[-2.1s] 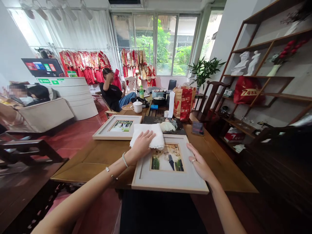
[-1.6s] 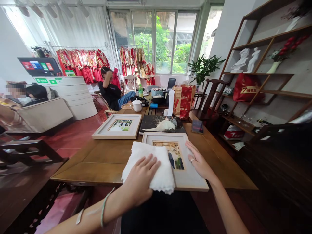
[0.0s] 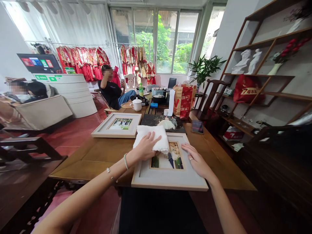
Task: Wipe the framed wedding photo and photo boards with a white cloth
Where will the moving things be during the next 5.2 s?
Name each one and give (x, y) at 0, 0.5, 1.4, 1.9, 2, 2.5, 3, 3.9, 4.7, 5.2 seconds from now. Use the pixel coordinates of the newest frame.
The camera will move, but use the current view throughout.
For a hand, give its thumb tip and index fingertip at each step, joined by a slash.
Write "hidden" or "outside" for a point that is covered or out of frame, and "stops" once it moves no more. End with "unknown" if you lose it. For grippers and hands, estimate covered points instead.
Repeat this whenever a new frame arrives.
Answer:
white folded cloth: (152, 138) (151, 165) (155, 176) (154, 141) (155, 143) (153, 164) (155, 136) (164, 139) (167, 167) (160, 162)
left hand: (151, 151)/(161, 137) (146, 189)/(162, 160) (150, 205)/(167, 170) (155, 154)/(165, 139) (156, 157)/(167, 143) (154, 178)/(163, 158) (158, 147)/(166, 134) (165, 149)/(176, 144) (177, 187)/(182, 166) (170, 182)/(175, 159)
right hand: (189, 156)/(179, 147) (187, 158)/(178, 148) (187, 158)/(178, 149) (185, 158)/(177, 149) (186, 158)/(176, 149) (185, 158)/(177, 149) (186, 158)/(177, 148) (186, 159)/(178, 150) (185, 157)/(181, 154) (187, 158)/(179, 151)

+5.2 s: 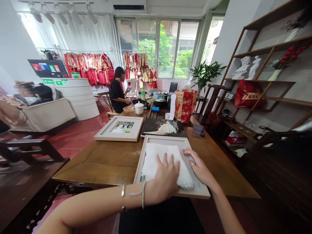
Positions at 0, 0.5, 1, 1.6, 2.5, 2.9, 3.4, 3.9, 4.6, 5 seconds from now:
white folded cloth: (166, 165) (161, 147) (157, 156) (147, 155) (146, 141) (155, 177) (156, 143) (155, 158) (158, 139) (159, 146)
left hand: (175, 183)/(179, 162) (169, 161)/(175, 148) (163, 171)/(170, 155) (154, 169)/(160, 151) (150, 152)/(156, 140) (156, 201)/(173, 175) (154, 155)/(164, 142) (155, 175)/(166, 158) (157, 149)/(163, 135) (160, 158)/(167, 147)

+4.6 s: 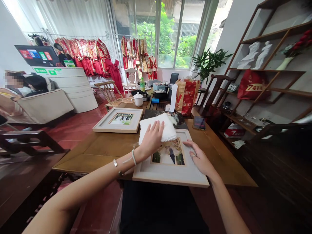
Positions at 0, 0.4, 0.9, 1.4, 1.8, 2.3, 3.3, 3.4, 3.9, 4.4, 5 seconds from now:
white folded cloth: (157, 129) (158, 137) (159, 152) (163, 138) (149, 165) (150, 130) (152, 130) (152, 130) (155, 173) (159, 132) (172, 178)
left hand: (155, 140)/(163, 124) (160, 150)/(168, 137) (159, 171)/(171, 150) (169, 149)/(178, 138) (153, 180)/(164, 164) (154, 141)/(160, 128) (153, 142)/(163, 128) (154, 141)/(163, 129) (145, 205)/(173, 169) (161, 145)/(168, 129) (178, 209)/(191, 176)

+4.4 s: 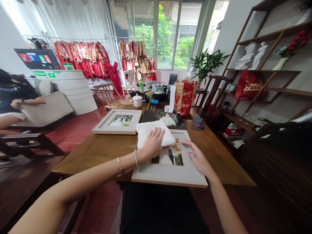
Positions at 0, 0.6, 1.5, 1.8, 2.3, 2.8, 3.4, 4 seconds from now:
white folded cloth: (155, 134) (166, 177) (175, 130) (173, 157) (179, 175) (174, 130) (167, 158) (167, 135)
left hand: (157, 146)/(164, 131) (171, 206)/(184, 175) (175, 140)/(186, 136) (183, 171)/(184, 160) (192, 199)/(195, 175) (173, 138)/(186, 137) (169, 168)/(181, 161) (167, 144)/(179, 139)
right hand: (190, 153)/(182, 144) (190, 153)/(183, 144) (190, 153)/(185, 146) (189, 153)/(186, 148) (189, 153)/(185, 146) (189, 152)/(186, 151) stops

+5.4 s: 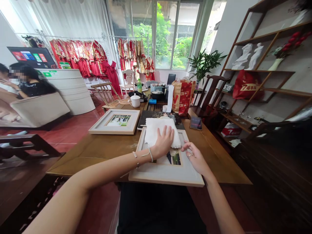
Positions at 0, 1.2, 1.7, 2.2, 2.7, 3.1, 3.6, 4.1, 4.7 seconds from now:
white folded cloth: (162, 133) (148, 131) (150, 170) (144, 133) (143, 144) (141, 165) (140, 132) (142, 176) (141, 133)
left hand: (167, 143)/(174, 131) (153, 141)/(158, 129) (152, 181)/(166, 167) (150, 140)/(158, 132) (144, 158)/(156, 146) (142, 183)/(157, 165) (148, 140)/(152, 130) (142, 203)/(159, 171) (146, 143)/(153, 129)
right hand: (186, 154)/(184, 150) (179, 154)/(177, 151) (183, 153)/(180, 149) (184, 154)/(181, 151) (185, 153)/(183, 150) (185, 154)/(183, 150) (180, 154)/(177, 151) (179, 156)/(176, 152) (176, 157)/(172, 152)

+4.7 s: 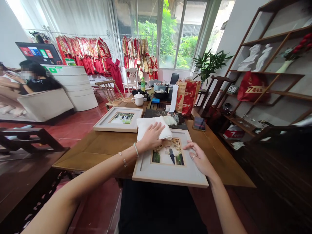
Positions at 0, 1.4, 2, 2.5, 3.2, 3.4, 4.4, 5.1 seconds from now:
white folded cloth: (153, 129) (167, 140) (168, 146) (175, 130) (181, 174) (179, 165) (172, 142) (168, 140)
left hand: (159, 139)/(165, 126) (173, 154)/(181, 141) (172, 159)/(182, 146) (177, 141)/(189, 135) (198, 204)/(199, 172) (191, 186)/(193, 161) (174, 156)/(187, 147) (172, 154)/(181, 141)

